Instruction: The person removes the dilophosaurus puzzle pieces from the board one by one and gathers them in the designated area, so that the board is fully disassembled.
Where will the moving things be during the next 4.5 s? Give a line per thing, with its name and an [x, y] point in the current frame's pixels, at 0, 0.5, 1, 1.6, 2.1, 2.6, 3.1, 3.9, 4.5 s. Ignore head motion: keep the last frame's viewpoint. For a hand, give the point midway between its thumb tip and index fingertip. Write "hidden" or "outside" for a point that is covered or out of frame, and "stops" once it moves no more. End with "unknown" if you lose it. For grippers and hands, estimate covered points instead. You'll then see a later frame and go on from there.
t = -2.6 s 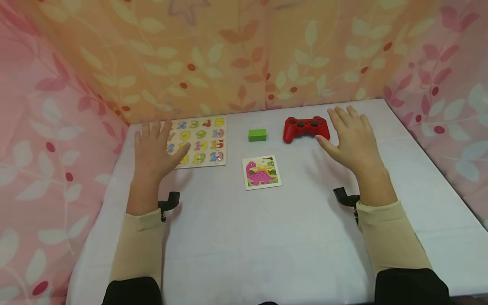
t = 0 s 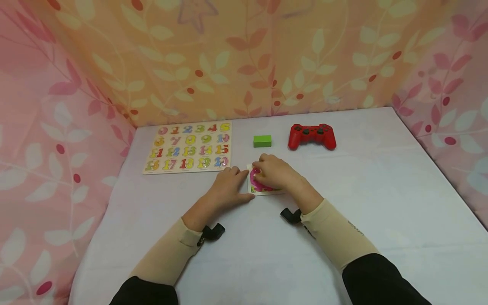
puzzle piece with pink dinosaur head: [255, 171] [255, 171] [255, 171] [254, 170] [254, 170] [253, 171] [252, 169] [261, 153] [286, 140]
right hand: [253, 172] [253, 170] [253, 171] [252, 170] [251, 171] [252, 170] [253, 169] [261, 154] [288, 141]

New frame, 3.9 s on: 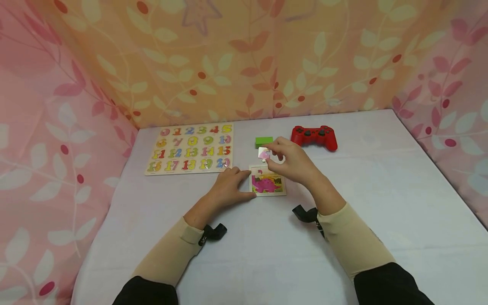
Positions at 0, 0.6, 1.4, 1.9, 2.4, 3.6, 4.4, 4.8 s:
puzzle piece with pink dinosaur head: [264, 154] [289, 141] [311, 146] [307, 159] [300, 166] stops
right hand: [263, 155] [290, 142] [313, 146] [309, 159] [301, 165] [302, 161] [293, 150] [270, 155]

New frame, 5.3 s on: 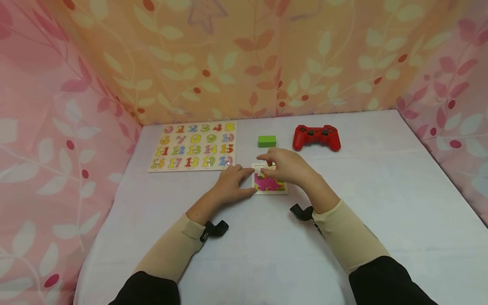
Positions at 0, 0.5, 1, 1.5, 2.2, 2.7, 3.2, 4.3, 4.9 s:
pale puzzle piece with sky pattern: [268, 168] [268, 169] [268, 168] [266, 167] [269, 164] [277, 150] [295, 141] [322, 155] [312, 164]
right hand: [259, 166] [262, 171] [263, 172] [262, 171] [266, 166] [272, 152] [292, 142] [320, 155] [310, 165]

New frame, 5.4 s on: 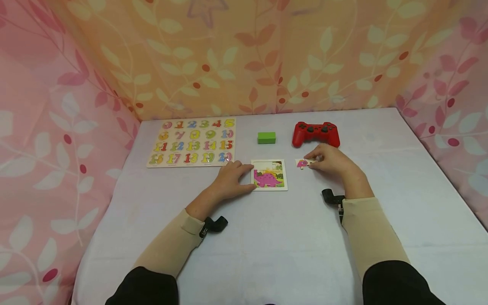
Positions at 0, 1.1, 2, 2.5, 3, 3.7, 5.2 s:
puzzle piece with green foliage: [278, 164] [278, 164] [278, 164] [278, 164] [278, 164] [278, 165] [289, 150]
right hand: [307, 162] [306, 162] [309, 146] [288, 150] [272, 165] [273, 172] [285, 152]

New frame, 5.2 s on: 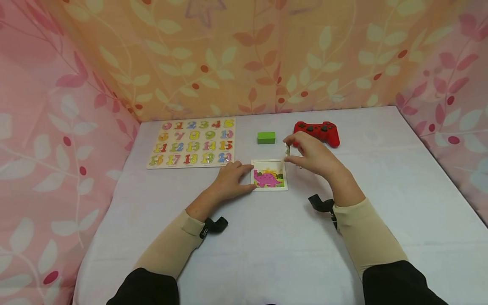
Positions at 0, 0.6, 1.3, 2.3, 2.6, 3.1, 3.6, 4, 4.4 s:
puzzle piece with green foliage: [288, 150] [311, 135] [336, 138] [322, 161] stops
right hand: [284, 151] [308, 137] [334, 139] [320, 162] [317, 163] [318, 164] [317, 162] [321, 150] [322, 141]

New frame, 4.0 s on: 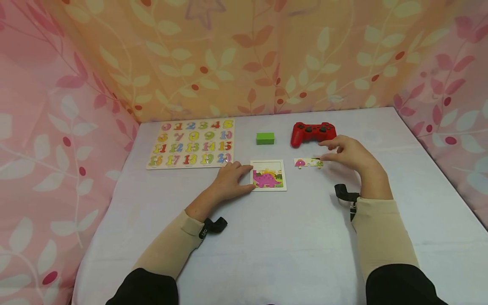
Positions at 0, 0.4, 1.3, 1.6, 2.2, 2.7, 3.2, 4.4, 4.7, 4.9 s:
right hand: [319, 151] [320, 142] [286, 151] [268, 159] [257, 175] [259, 176] [260, 175] [257, 183] stops

